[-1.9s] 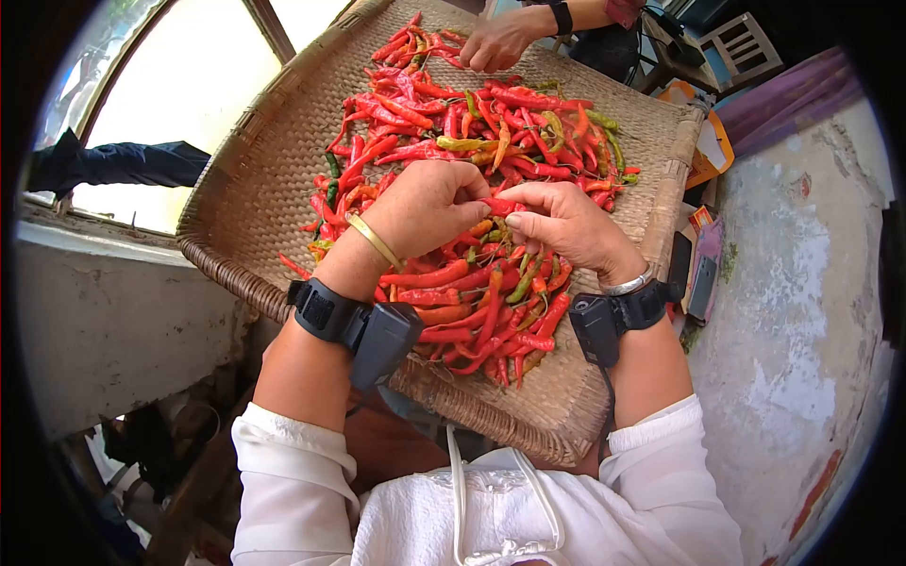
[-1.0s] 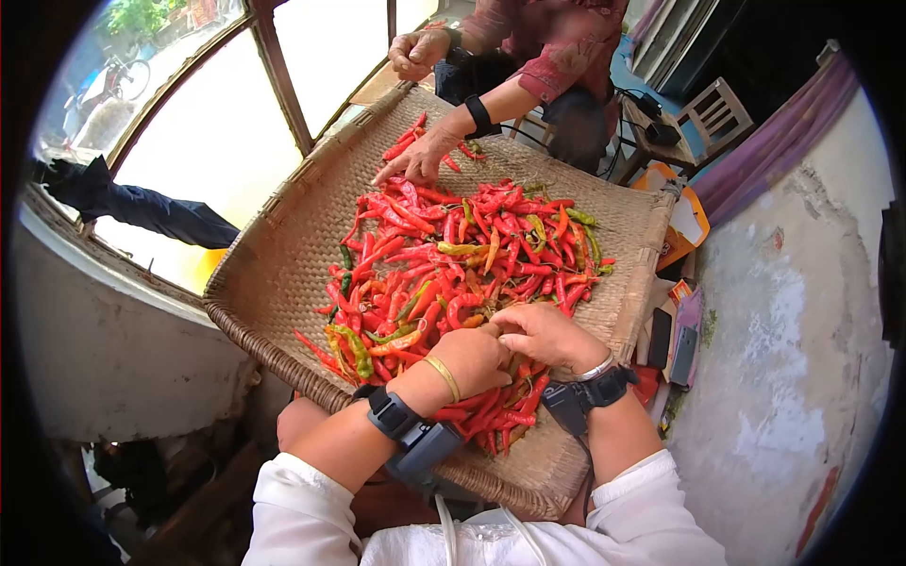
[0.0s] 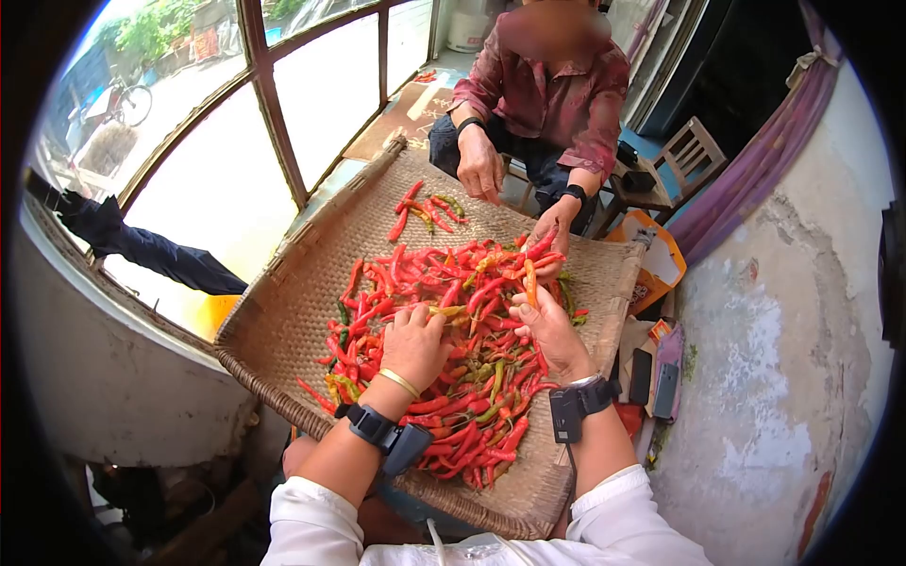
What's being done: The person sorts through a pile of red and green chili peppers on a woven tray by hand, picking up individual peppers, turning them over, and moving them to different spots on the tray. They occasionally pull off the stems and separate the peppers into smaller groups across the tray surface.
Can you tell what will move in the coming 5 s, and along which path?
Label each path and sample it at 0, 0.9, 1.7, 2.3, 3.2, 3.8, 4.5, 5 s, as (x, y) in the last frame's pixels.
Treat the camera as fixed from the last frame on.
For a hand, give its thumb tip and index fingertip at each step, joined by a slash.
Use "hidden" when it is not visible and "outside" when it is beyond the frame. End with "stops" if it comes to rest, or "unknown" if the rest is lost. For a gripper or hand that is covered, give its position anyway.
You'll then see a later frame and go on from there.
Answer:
curved orange chili: (531, 283) (513, 292) stops
left hand: (449, 340)/(441, 321) (447, 353)/(435, 348) (472, 335)/(475, 316) (471, 375)/(457, 365) (455, 362)/(455, 361) (479, 367)/(473, 352) (446, 384)/(437, 369) (432, 367)/(423, 351)
right hand: (521, 303)/(514, 290) (470, 385)/(461, 370) (477, 376)/(476, 368) (533, 296)/(523, 280) (460, 386)/(455, 366) (491, 336)/(478, 342) (492, 334)/(492, 312) (463, 403)/(466, 392)

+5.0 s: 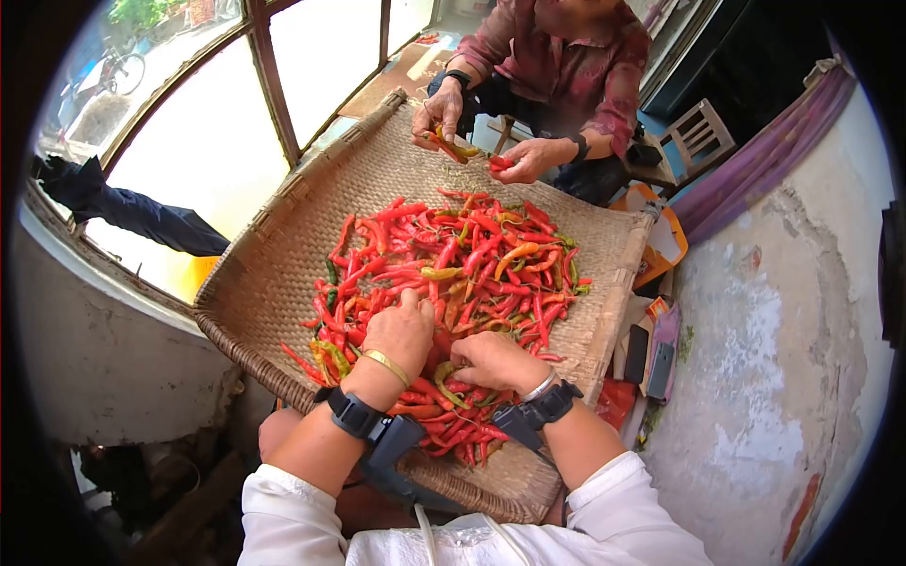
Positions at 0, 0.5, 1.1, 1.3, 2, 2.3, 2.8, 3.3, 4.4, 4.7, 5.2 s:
plump red chili: hidden hidden (460, 324) (478, 246) hidden hidden hidden hidden hidden hidden hidden
yellow-green chili: (440, 272) (440, 272) (440, 272) (440, 272) (440, 272) (440, 272) (440, 272) (440, 272) (450, 292) (440, 246) (442, 238)
left hand: (426, 332)/(417, 315) (425, 327)/(431, 309) (445, 317)/(446, 309) (420, 332)/(413, 321) (411, 260)/(406, 266) (432, 256)/(415, 234) (430, 349)/(428, 337) (439, 275)/(434, 274) (429, 307)/(427, 298) (417, 257)/(417, 254) (454, 351)/(440, 343)
right hand: (458, 373)/(461, 361) (483, 343)/(482, 339) (465, 350)/(465, 352) (494, 292)/(489, 274) (467, 349)/(467, 334) (460, 388)/(456, 372) (491, 368)/(482, 365) (507, 344)/(496, 340) (476, 379)/(475, 373) (471, 379)/(476, 373) (490, 363)/(492, 362)

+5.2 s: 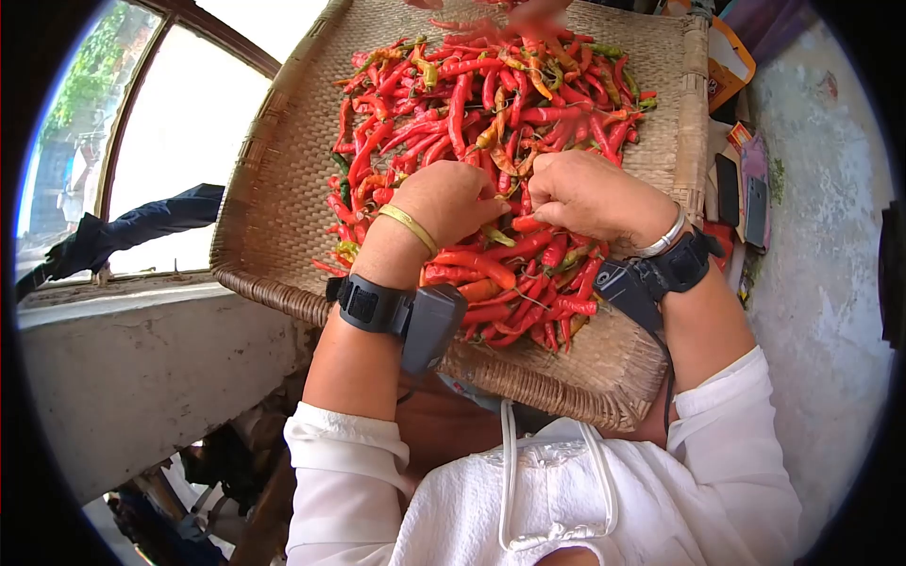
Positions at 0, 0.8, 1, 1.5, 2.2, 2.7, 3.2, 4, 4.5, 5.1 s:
thick orange-red chili: hidden (546, 196) (548, 198) (531, 177) hidden hidden hidden hidden hidden hidden
long red chili: hidden hidden hidden hidden (511, 241) (535, 188) (478, 32) hidden hidden hidden
left hand: (496, 206)/(478, 200) (501, 237)/(495, 209) (482, 219)/(485, 195) (475, 107)/(469, 86) (483, 133)/(478, 117) (484, 176)/(490, 175) (469, 198)/(469, 195) (481, 191)/(456, 185) (479, 190)/(459, 187) (486, 180)/(470, 175)
right hand: (547, 211)/(550, 210) (530, 144)/(516, 104) (578, 181)/(564, 166) (558, 152)/(560, 158) (539, 234)/(530, 222) (580, 161)/(582, 169) (540, 110)/(531, 81) (525, 121)/(528, 133) (516, 133)/(508, 128) (531, 121)/(534, 122)

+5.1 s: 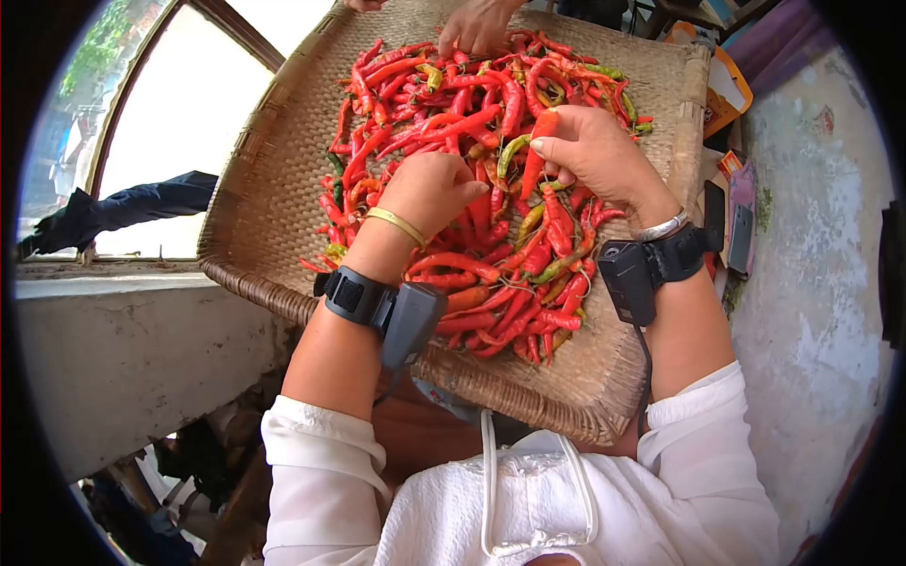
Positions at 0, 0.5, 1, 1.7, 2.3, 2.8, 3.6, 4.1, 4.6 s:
short orange-red chili: (537, 153) (503, 69) (503, 69) (503, 69) hidden hidden hidden hidden hidden
slender red chili: hidden hidden (528, 165) (516, 108) stops
wrinkled light green chili: hidden hidden hidden hidden hidden (535, 71) (482, 92) stops
left hand: (481, 193)/(465, 186) (502, 209)/(499, 195) (502, 176)/(499, 169) (509, 218)/(511, 194) (527, 192)/(516, 175) (510, 168)/(511, 171) (500, 185)/(500, 180) (493, 163)/(490, 154) (502, 244)/(497, 228)
right hand: (533, 139)/(535, 140) (518, 168)/(511, 158) (533, 176)/(529, 181) (547, 174)/(535, 151) (537, 200)/(533, 195) (563, 95)/(556, 83) (572, 88)/(569, 60) (528, 171)/(532, 177) (542, 191)/(528, 168)

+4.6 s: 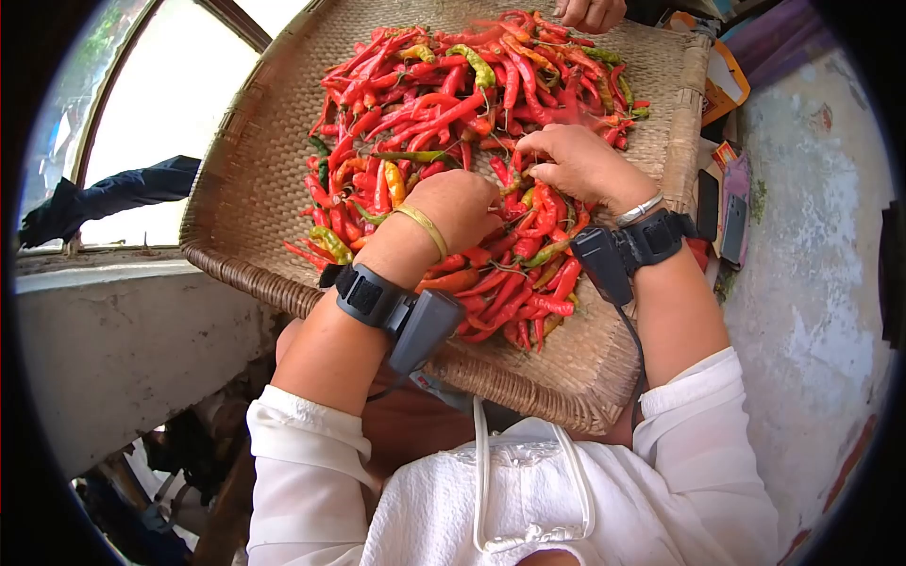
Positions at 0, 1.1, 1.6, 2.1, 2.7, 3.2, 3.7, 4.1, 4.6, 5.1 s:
small yellow-green chili: hidden (549, 147) (523, 138) (553, 114) (567, 102) hidden hidden hidden hidden hidden
slender olive green chili: hidden hidden (570, 201) (489, 171) (444, 16) stops
left hand: (493, 225)/(487, 209) (548, 209)/(533, 177) (533, 153)/(536, 160) (490, 133)/(486, 153) (513, 226)/(491, 234) (457, 93)/(450, 74) (455, 154)/(466, 136) (492, 205)/(482, 200) (454, 99)/(434, 64) (461, 180)/(460, 169)
right hand: (535, 171)/(520, 148) (570, 159)/(545, 133) (546, 151)/(537, 144) (567, 118)/(563, 128) (580, 102)/(580, 111) (545, 115)/(538, 89) (539, 159)/(534, 153) (575, 88)/(560, 76) (549, 214)/(535, 197) (548, 269)/(538, 255)

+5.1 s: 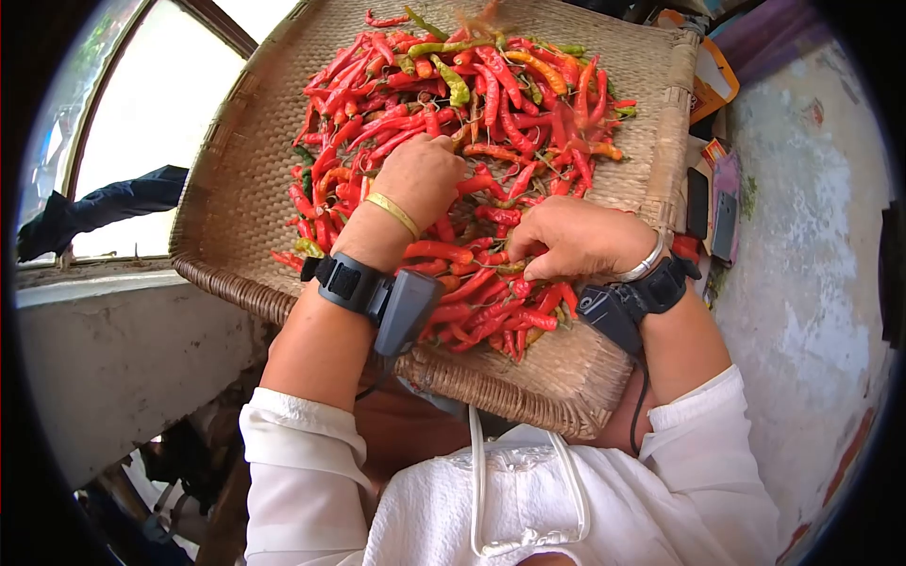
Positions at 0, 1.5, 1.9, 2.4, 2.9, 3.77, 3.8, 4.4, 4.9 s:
long curved red chili: hidden hidden hidden (529, 148) (489, 138) (525, 255) (521, 253) hidden hidden
broad red chili: hidden hidden hidden hidden (530, 201) (538, 170) (540, 162) hidden hidden
left hand: (444, 187)/(443, 175) (495, 169)/(496, 148) (485, 234)/(485, 220) (561, 226)/(556, 231) (526, 160)/(529, 168) (530, 193)/(525, 199) (525, 188)/(519, 198) (540, 237)/(530, 234) (531, 232)/(525, 216)
right hand: (532, 275)/(522, 261) (557, 190)/(555, 175) (551, 235)/(537, 224) (553, 172)/(531, 144) (554, 182)/(538, 174) (573, 159)/(579, 150) (577, 150)/(585, 141) (546, 261)/(540, 253) (594, 141)/(590, 136)

